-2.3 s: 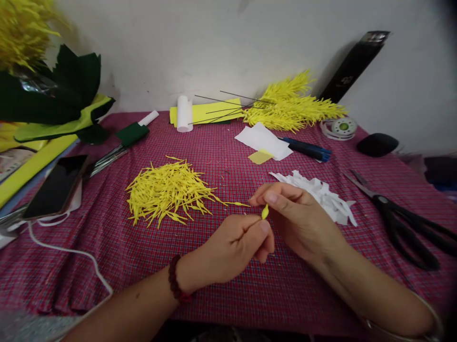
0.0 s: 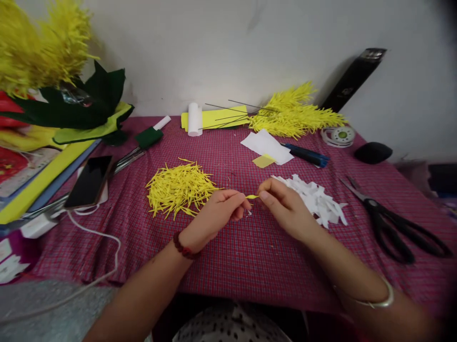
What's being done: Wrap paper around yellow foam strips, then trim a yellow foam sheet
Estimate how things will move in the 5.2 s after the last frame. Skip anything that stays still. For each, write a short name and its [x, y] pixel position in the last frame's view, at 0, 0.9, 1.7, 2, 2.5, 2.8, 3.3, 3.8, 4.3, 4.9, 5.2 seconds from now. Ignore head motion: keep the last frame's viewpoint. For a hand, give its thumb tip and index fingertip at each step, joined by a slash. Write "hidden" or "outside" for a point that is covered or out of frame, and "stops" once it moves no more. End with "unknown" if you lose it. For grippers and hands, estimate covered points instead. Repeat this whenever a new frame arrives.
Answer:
twisted yellow paper strip: [252, 197] [255, 196] [235, 201] [232, 201] [225, 203] [226, 186] [217, 186] [213, 190] [219, 194] stops
left hand: [246, 197]/[250, 211] [256, 205]/[256, 194] [190, 197]/[208, 199] [193, 208]/[216, 209] [214, 213]/[218, 210] [207, 189]/[214, 182] [217, 194]/[222, 174] [209, 177]/[217, 200] [217, 193]/[216, 200] [217, 201]/[214, 205] [219, 200]/[216, 206]
right hand: [260, 191]/[262, 201] [264, 181]/[267, 208] [241, 204]/[242, 207] [236, 205]/[238, 208] [231, 210]/[232, 212] [229, 190]/[232, 194] [221, 188]/[218, 190] [220, 189]/[216, 194] [224, 194]/[223, 201] [220, 197]/[224, 207] [219, 199]/[224, 208]

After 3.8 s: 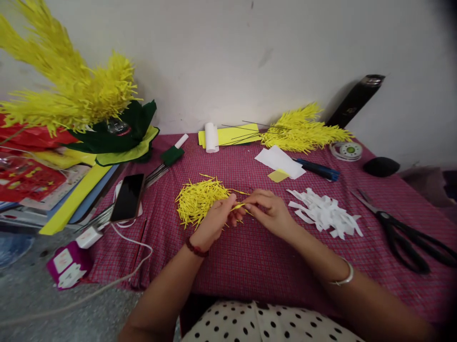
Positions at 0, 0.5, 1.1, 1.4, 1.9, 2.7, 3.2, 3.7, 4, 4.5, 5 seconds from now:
twisted yellow paper strip: [240, 205] [245, 208] [244, 210] [246, 212] [246, 209] [245, 208] [246, 208] [250, 210] [254, 213] [249, 201] [242, 211]
left hand: [237, 194]/[244, 214] [244, 207]/[243, 214] [243, 214]/[242, 219] [246, 214]/[244, 219] [243, 214]/[244, 223] [247, 208]/[245, 215] [245, 211]/[245, 218] [251, 211]/[252, 214] [257, 219]/[256, 224] [254, 211]/[252, 218] [240, 200]/[231, 218]
right hand: [247, 205]/[242, 208] [249, 208]/[249, 214] [246, 212]/[251, 220] [246, 213]/[250, 221] [246, 207]/[256, 217] [249, 208]/[248, 213] [248, 204]/[248, 209] [250, 205]/[247, 212] [250, 200]/[255, 207] [247, 203]/[245, 211] [243, 215]/[249, 223]

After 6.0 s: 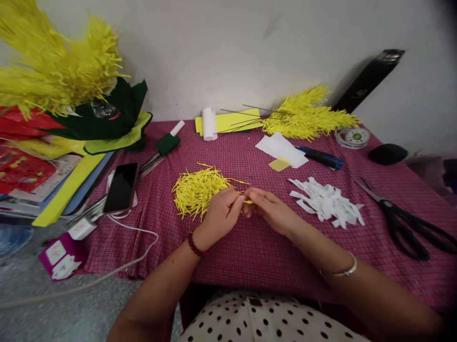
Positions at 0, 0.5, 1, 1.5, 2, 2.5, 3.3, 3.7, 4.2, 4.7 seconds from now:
twisted yellow paper strip: [248, 201] [244, 200] [248, 202] [243, 213] [241, 204] [246, 197] [244, 196] [239, 209] [246, 208] [245, 206]
left hand: [244, 197]/[238, 212] [242, 195]/[237, 209] [247, 197]/[249, 201] [248, 202]/[247, 188] [244, 193]/[248, 209] [248, 200]/[246, 209] [247, 203]/[246, 213] [248, 201]/[246, 210] [252, 202]/[253, 211] [251, 201]/[253, 205]
right hand: [248, 194]/[245, 205] [245, 198]/[247, 208] [245, 195]/[246, 205] [245, 198]/[245, 202] [249, 195]/[252, 200] [248, 194]/[251, 201] [246, 194]/[255, 206] [246, 200]/[249, 205] [249, 191]/[259, 205] [251, 193]/[245, 203]

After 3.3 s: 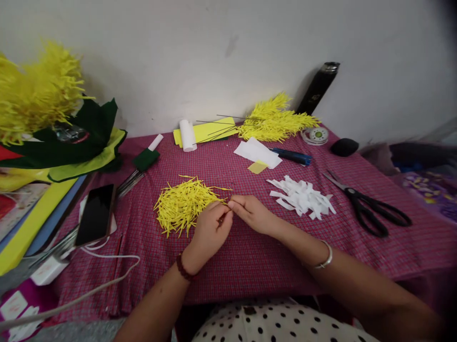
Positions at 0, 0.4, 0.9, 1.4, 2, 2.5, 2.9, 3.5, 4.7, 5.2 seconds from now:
twisted yellow paper strip: [227, 205] [223, 219] [230, 217] [228, 216] [237, 213] [228, 201] [224, 210] [225, 199] [228, 205] [229, 207]
left hand: [231, 212]/[231, 222] [231, 210]/[230, 219] [234, 210]/[237, 219] [233, 210]/[236, 213] [242, 218]/[236, 227] [234, 209]/[234, 214] [224, 199]/[213, 220] [221, 202]/[225, 212] [228, 206]/[226, 215] [228, 209]/[227, 217]
right hand: [229, 203]/[239, 213] [229, 209]/[232, 213] [231, 200]/[242, 212] [232, 202]/[227, 212] [230, 201]/[240, 208] [227, 203]/[225, 209] [227, 213]/[228, 217] [233, 197]/[236, 204] [230, 204]/[232, 208] [230, 205]/[232, 209]

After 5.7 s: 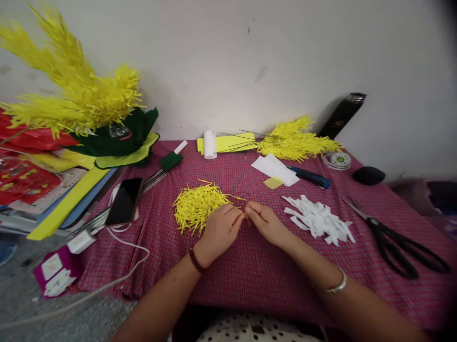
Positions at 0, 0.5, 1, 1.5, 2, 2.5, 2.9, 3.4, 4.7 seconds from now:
pile of white paper pieces: [319, 219] [319, 219] [319, 219] [319, 219] [319, 217] [276, 196] [284, 205] stops
small white paper piece: hidden hidden hidden hidden hidden hidden hidden [266, 202] [258, 223]
left hand: [243, 216]/[243, 222] [203, 190]/[199, 182] [288, 276]/[286, 239] [287, 253]/[276, 218] [292, 264]/[288, 233] [293, 264]/[290, 236] [292, 264]/[290, 238] [258, 207]/[261, 207] [256, 213]/[253, 219]
right hand: [245, 209]/[251, 221] [253, 198]/[254, 202] [263, 203]/[263, 203] [268, 208]/[267, 209] [323, 233]/[339, 206] [276, 198]/[271, 197] [300, 201]/[291, 191] [264, 201]/[263, 203] [256, 222]/[262, 230]

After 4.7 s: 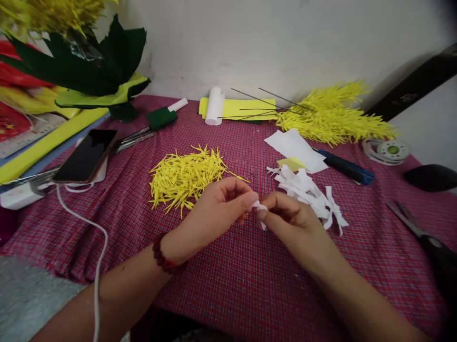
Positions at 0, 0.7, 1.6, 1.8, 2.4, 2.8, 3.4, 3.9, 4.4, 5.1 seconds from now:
small white paper piece: [260, 210] [258, 210] [255, 215] [252, 203] [256, 204] [258, 208] [262, 202] [257, 201] [254, 207] [267, 206]
left hand: [260, 196]/[253, 203] [249, 200]/[251, 210] [252, 203]/[254, 211] [247, 195]/[250, 201] [253, 201]/[253, 206] [256, 201]/[256, 208] [253, 188]/[251, 194] [254, 195]/[245, 208] [261, 198]/[251, 210] [270, 210]/[265, 219]
right hand: [257, 208]/[264, 222] [256, 207]/[259, 224] [254, 211]/[256, 225] [262, 203]/[257, 212] [257, 204]/[260, 213] [256, 204]/[268, 213] [261, 200]/[269, 209] [274, 200]/[272, 190] [261, 208]/[257, 213] [272, 204]/[274, 210]

